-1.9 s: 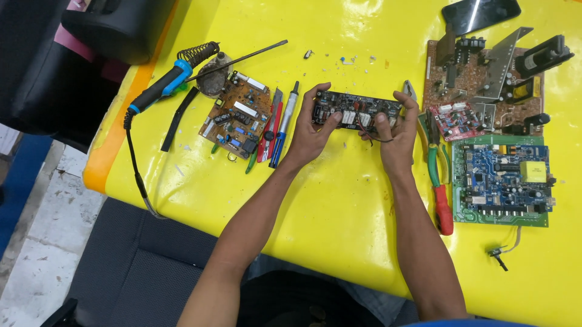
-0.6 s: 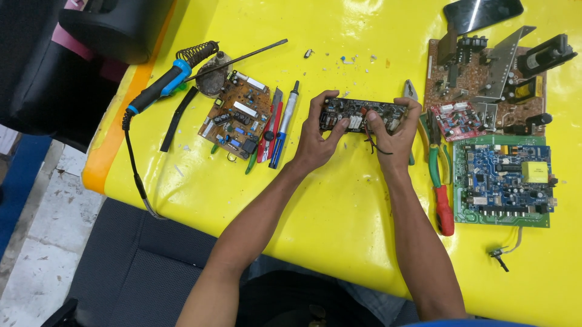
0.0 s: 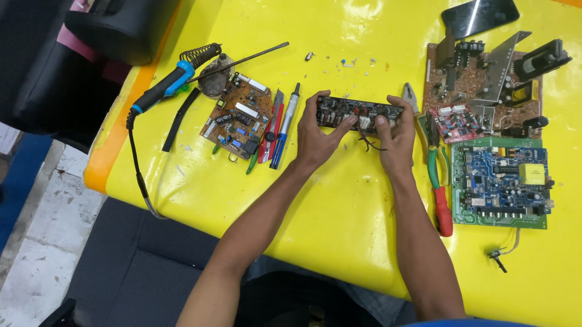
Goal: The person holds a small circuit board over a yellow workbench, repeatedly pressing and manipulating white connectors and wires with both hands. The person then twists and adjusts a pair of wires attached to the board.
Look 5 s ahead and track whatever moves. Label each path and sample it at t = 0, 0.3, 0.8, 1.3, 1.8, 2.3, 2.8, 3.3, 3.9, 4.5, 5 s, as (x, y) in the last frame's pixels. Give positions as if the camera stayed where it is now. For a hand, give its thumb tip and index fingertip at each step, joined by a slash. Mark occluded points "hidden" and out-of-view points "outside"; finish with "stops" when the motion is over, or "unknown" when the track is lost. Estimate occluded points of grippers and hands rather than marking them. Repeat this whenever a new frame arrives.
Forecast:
left hand: (353, 121)/(328, 89) (354, 120)/(321, 88) (350, 116)/(317, 87) (347, 115)/(316, 90) (342, 115)/(328, 86) (338, 112)/(328, 82) (336, 110)/(327, 79) (336, 110)/(329, 79) (333, 108)/(327, 76) (332, 108)/(327, 77) (339, 112)/(334, 82)
right hand: (385, 118)/(395, 99) (378, 122)/(390, 103) (373, 119)/(390, 95) (378, 119)/(394, 99) (393, 111)/(408, 91) (387, 116)/(399, 96) (386, 119)/(398, 97) (397, 117)/(398, 97) (402, 112)/(396, 92) (397, 112)/(396, 92) (382, 110)/(390, 98)

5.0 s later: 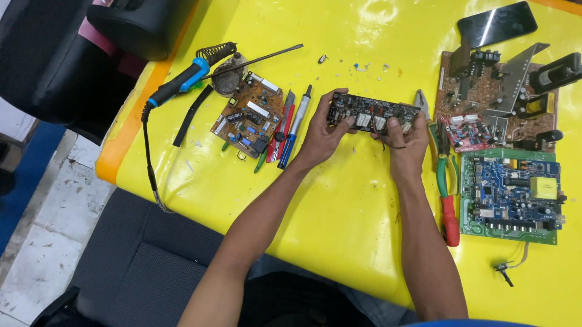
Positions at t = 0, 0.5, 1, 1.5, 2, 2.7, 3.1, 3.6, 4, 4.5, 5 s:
small black circuit board with wires: (373, 114) (373, 115) (372, 113) (369, 120) (369, 127) (368, 125) (364, 126) stops
left hand: (350, 117)/(346, 87) (353, 118)/(348, 90) (352, 118)/(344, 88) (356, 123)/(349, 93) (356, 124)/(351, 96) (353, 124)/(338, 94) (366, 132)/(373, 119) (363, 129)/(363, 120) (362, 127)/(365, 120) (362, 127)/(364, 122) (366, 130)/(364, 126)
right hand: (394, 117)/(402, 105) (394, 115)/(402, 104) (386, 126)/(410, 98) (371, 135)/(370, 129) (375, 133)/(376, 127) (376, 126)/(371, 124) (374, 126)/(370, 122) (370, 125)/(367, 122) (371, 123)/(366, 121) (372, 123)/(366, 116) (374, 120)/(371, 124)

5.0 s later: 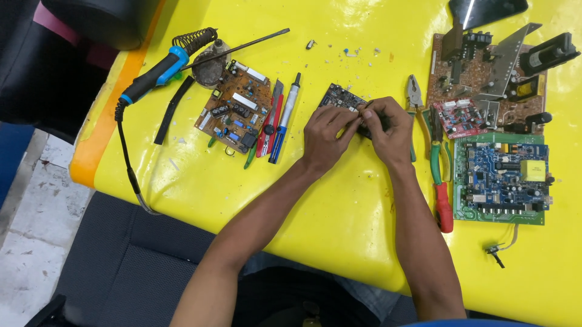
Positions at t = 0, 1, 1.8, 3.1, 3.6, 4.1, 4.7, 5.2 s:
left hand: (360, 120)/(358, 116) (359, 119)/(357, 115) (358, 116)/(358, 112) (354, 113)/(356, 109) (356, 116)/(359, 111) (350, 120)/(348, 88) (358, 120)/(360, 116) (364, 124)/(362, 120)

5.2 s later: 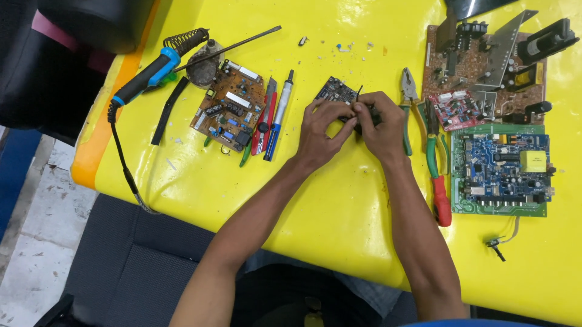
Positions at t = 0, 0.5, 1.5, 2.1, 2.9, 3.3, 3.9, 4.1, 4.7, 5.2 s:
left hand: (357, 119)/(354, 116) (354, 121)/(352, 120) (351, 115)/(356, 107) (355, 119)/(359, 111) (358, 114)/(359, 105) (354, 111)/(358, 103) (357, 112)/(354, 104) (354, 110)/(354, 106) (351, 109)/(353, 105) (349, 107)/(350, 107)
right hand: (361, 103)/(356, 104) (357, 105)/(352, 99) (362, 112)/(363, 105) (372, 109)/(366, 103) (368, 108)/(367, 104) (367, 110)/(368, 98) (361, 109)/(357, 106) (365, 109)/(361, 104) (360, 107)/(355, 105) (360, 108)/(357, 100)

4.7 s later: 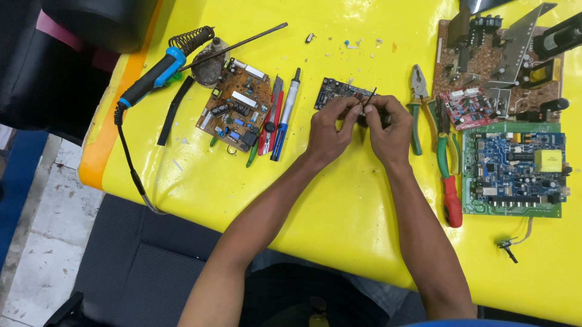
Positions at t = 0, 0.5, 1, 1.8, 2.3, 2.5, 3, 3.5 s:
right hand: (368, 107)/(363, 105) (368, 107)/(365, 100) (370, 107)/(367, 98) (371, 106)/(369, 97) (371, 108)/(368, 103) (367, 110)/(365, 102) (371, 106)/(368, 98) (377, 104)/(377, 98)

